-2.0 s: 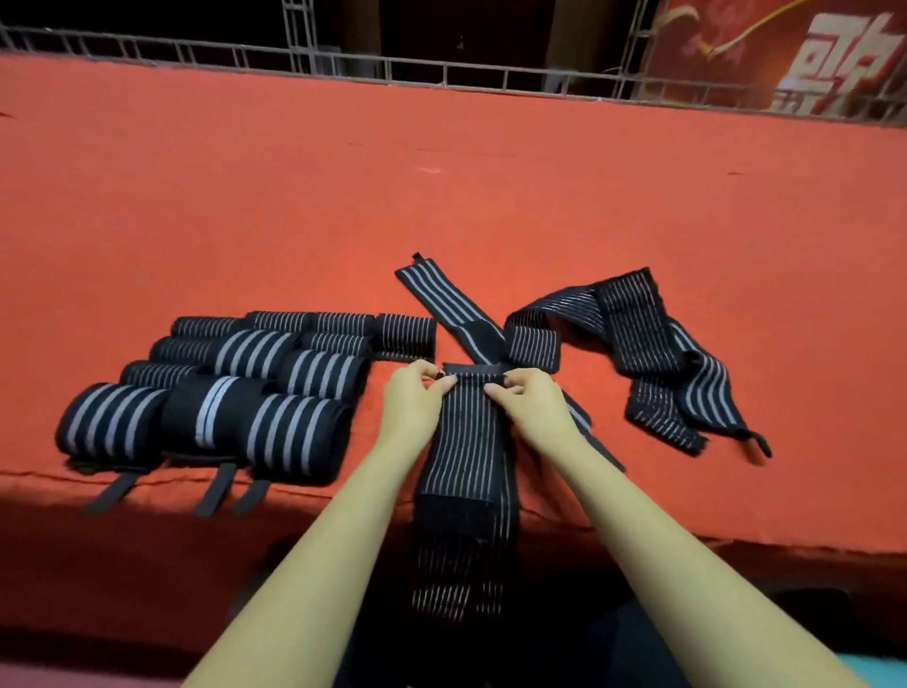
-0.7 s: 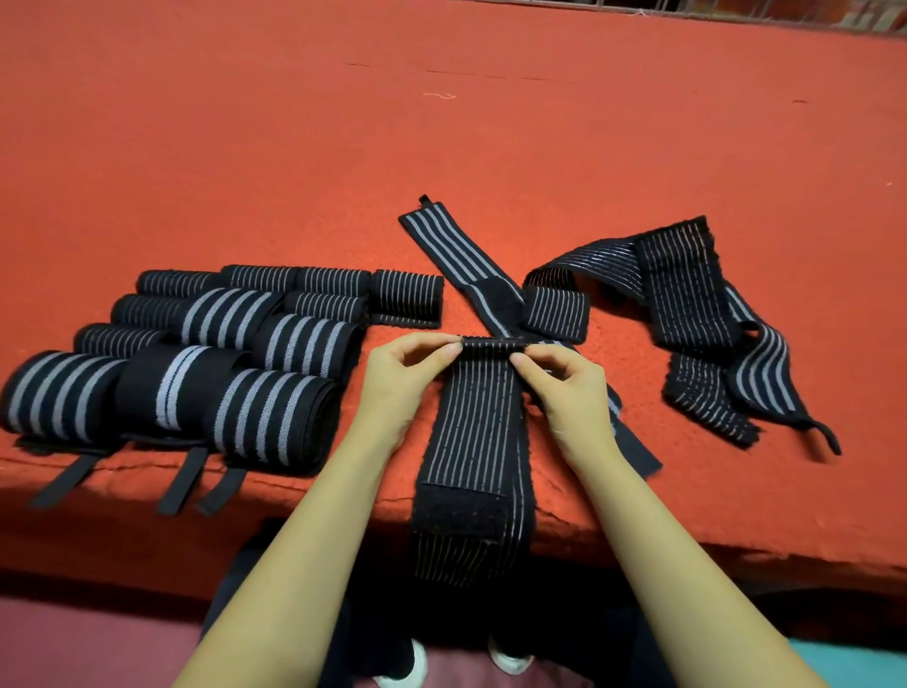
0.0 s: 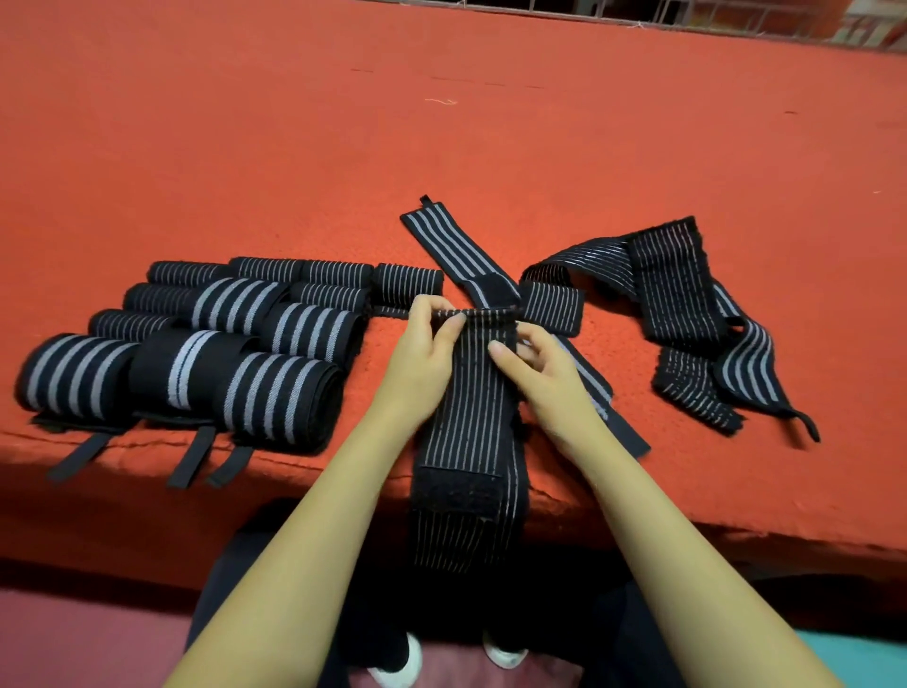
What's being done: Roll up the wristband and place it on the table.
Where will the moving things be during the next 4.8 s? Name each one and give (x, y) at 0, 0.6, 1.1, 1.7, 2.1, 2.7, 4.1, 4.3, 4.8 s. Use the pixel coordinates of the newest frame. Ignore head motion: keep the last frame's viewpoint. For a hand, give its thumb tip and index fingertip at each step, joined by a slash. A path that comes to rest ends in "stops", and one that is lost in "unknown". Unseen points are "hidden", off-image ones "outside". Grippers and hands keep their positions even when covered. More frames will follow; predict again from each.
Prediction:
black thin-striped wristband: (472, 404) (495, 409) (487, 434) (489, 436) (490, 435) (490, 435) (482, 430) stops
left hand: (457, 314)/(458, 316) (486, 318)/(491, 318) (473, 356)/(485, 350) (482, 371)/(484, 363) (481, 353)/(495, 361) (489, 357)/(495, 371) (479, 366)/(490, 364) (479, 348)/(493, 364) (475, 359)/(482, 353)
right hand: (491, 347)/(490, 325) (501, 353)/(492, 330) (509, 354)/(494, 361) (511, 362)/(497, 363) (512, 372)/(503, 364) (503, 376)/(501, 364) (503, 360)/(490, 369) (505, 365)/(496, 368) (504, 366)/(493, 362)

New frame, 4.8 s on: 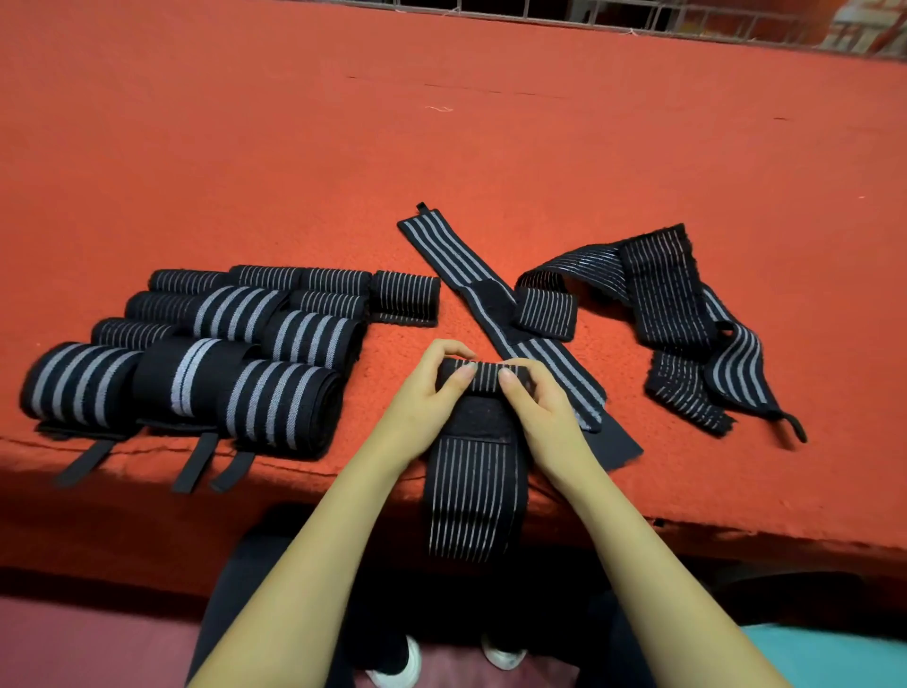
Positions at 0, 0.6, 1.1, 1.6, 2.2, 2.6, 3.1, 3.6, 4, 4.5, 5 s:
black thin-striped wristband: (479, 433) (482, 430) (479, 426) (478, 426) (483, 421) (475, 415) (467, 406) (488, 394) (487, 402) (486, 418) (485, 417)
left hand: (471, 365)/(478, 359) (472, 348)/(484, 361) (474, 368)/(478, 355) (475, 368)/(475, 364) (481, 347)/(480, 347) (452, 349)/(457, 347) (421, 333)/(424, 322) (454, 310)/(460, 303) (458, 332)/(466, 323) (463, 346)/(470, 351) (477, 355)/(482, 353)
right hand: (499, 371)/(489, 368) (496, 375)/(500, 366) (506, 369)/(493, 372) (504, 365)/(498, 362) (506, 361)/(504, 348) (466, 419)/(504, 339) (456, 453)/(476, 373) (470, 436)/(488, 381) (499, 394)/(496, 381) (495, 362)/(489, 371) (496, 361)/(492, 365)

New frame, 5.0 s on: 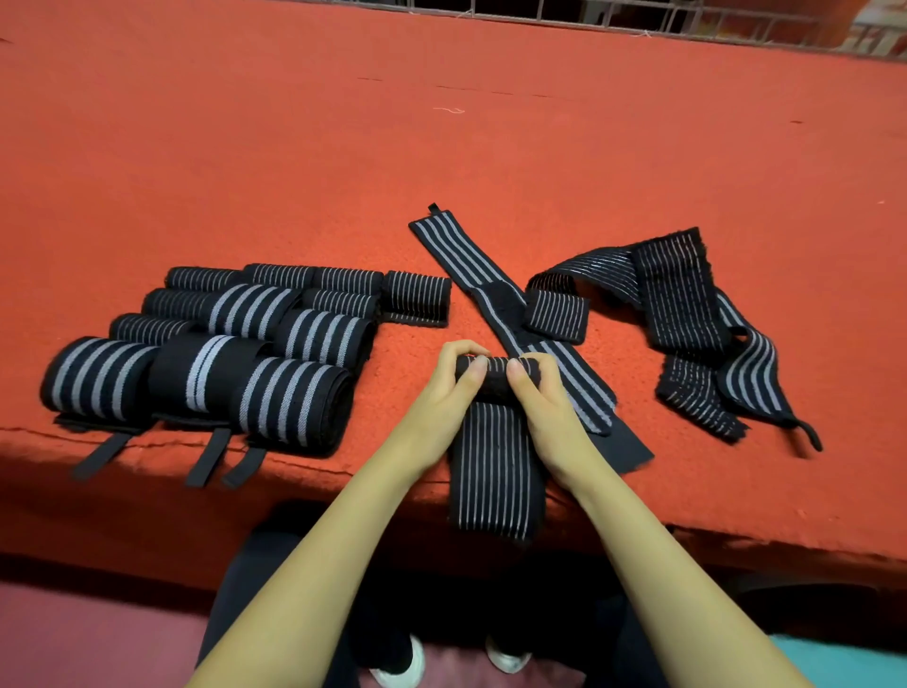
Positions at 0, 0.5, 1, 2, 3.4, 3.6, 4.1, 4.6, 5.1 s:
black thin-striped wristband: (495, 418) (497, 419) (496, 407) (503, 408) (480, 389) (471, 388) (450, 350) (416, 319) (416, 320)
left hand: (488, 357)/(493, 354) (490, 378)/(497, 366) (478, 368)/(479, 352) (493, 362)/(493, 371) (455, 390)/(462, 358) (451, 400)/(455, 355) (427, 366)/(432, 327) (393, 331)/(400, 294) (395, 326)/(395, 289)
right hand: (507, 362)/(503, 367) (513, 365)/(501, 373) (514, 363)/(495, 369) (519, 374)/(510, 360) (489, 399)/(489, 366) (479, 404)/(475, 367) (473, 373)/(474, 332) (432, 339)/(434, 306) (432, 337)/(436, 296)

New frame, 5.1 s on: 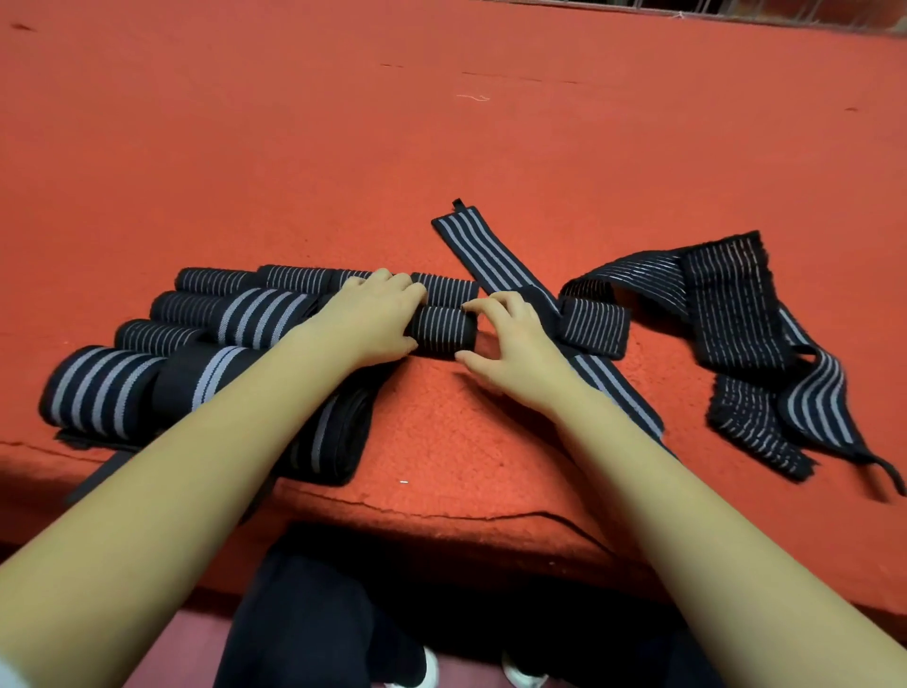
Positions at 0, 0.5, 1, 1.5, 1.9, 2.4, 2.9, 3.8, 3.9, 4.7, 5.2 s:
wide-striped wristband with velcro tab: (539, 309) (545, 327) (564, 331) (583, 339) (676, 396) hidden hidden (561, 556) (563, 545) (599, 519) (630, 482)
black thin-striped wristband: (730, 306) (730, 306) (730, 306) (730, 306) (730, 306) (730, 306) (730, 306) (730, 306) (730, 306) (728, 289) (759, 315)
left hand: (419, 336)/(420, 295) (626, 432)/(596, 386) (712, 515)/(662, 455) (675, 408)/(665, 405) (645, 344)/(639, 359) outside/(906, 124) unknown
right hand: (459, 350)/(464, 305) (597, 352)/(580, 333) (631, 397)/(614, 380) (659, 417)/(651, 410) (699, 297)/(701, 328) outside unknown

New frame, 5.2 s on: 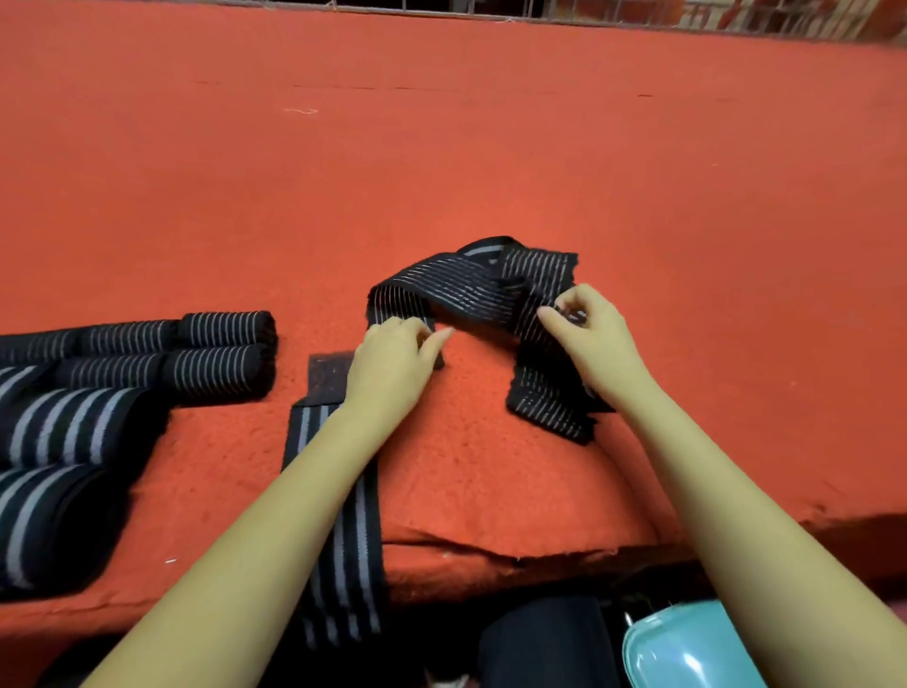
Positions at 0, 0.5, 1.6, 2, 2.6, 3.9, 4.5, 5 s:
black thin-striped wristband: (527, 298) (489, 397) (543, 404) (509, 390) (538, 413) (543, 536) hidden (448, 613)
left hand: (445, 326)/(429, 344) (474, 350)/(465, 359) (533, 414)/(527, 360) (486, 347)/(473, 328) (539, 441)/(534, 407) (452, 304)/(453, 334) (246, 291)/(265, 340) (470, 411)/(454, 427)
right hand: (543, 310)/(557, 315) (505, 359)/(519, 322) (555, 360)/(540, 375) (532, 402)/(533, 403) (553, 370)/(551, 373) (575, 314)/(560, 320) (485, 300)/(452, 310) (556, 347)/(575, 309)

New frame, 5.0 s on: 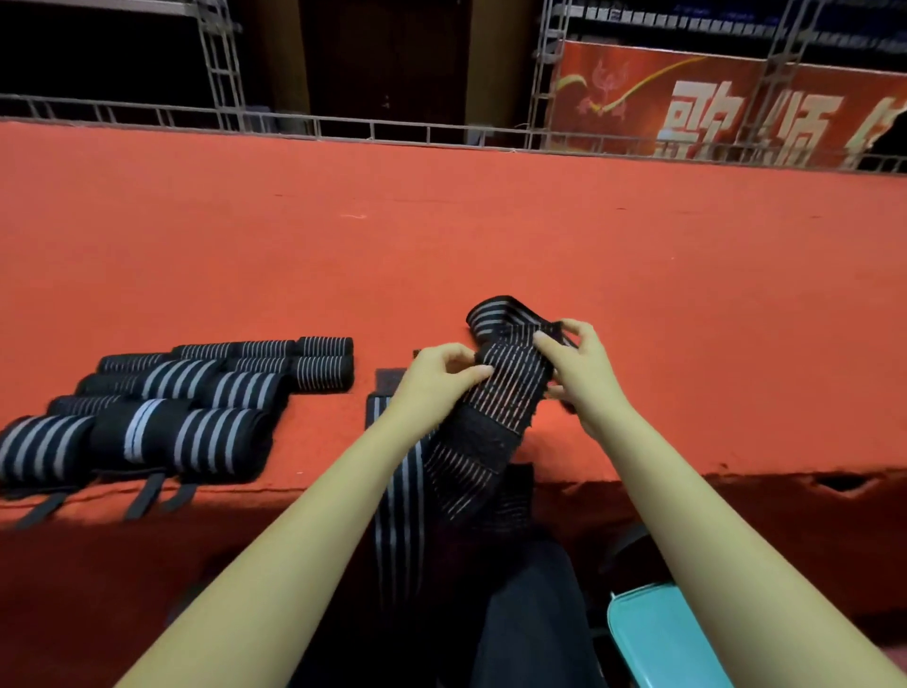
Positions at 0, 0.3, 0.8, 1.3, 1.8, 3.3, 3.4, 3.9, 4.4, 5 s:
black thin-striped wristband: (485, 426) (491, 421) (490, 437) (486, 433) (499, 389) (511, 443) (516, 431) (495, 484) (444, 454) (424, 470)
left hand: (492, 365)/(483, 370) (521, 334)/(513, 337) (494, 401)/(489, 407) (468, 360)/(482, 384) (459, 362)/(453, 365) (514, 444)/(505, 451) (516, 477)/(503, 476) (484, 488)/(473, 496) (419, 388)/(423, 407) (410, 391)/(430, 391)
right hand: (536, 333)/(547, 319) (517, 402)/(522, 359) (536, 396)/(549, 377) (501, 414)/(488, 401) (552, 356)/(554, 365) (534, 391)/(532, 371) (542, 371)/(541, 352) (510, 364)/(508, 349) (455, 390)/(466, 363) (441, 387)/(446, 364)

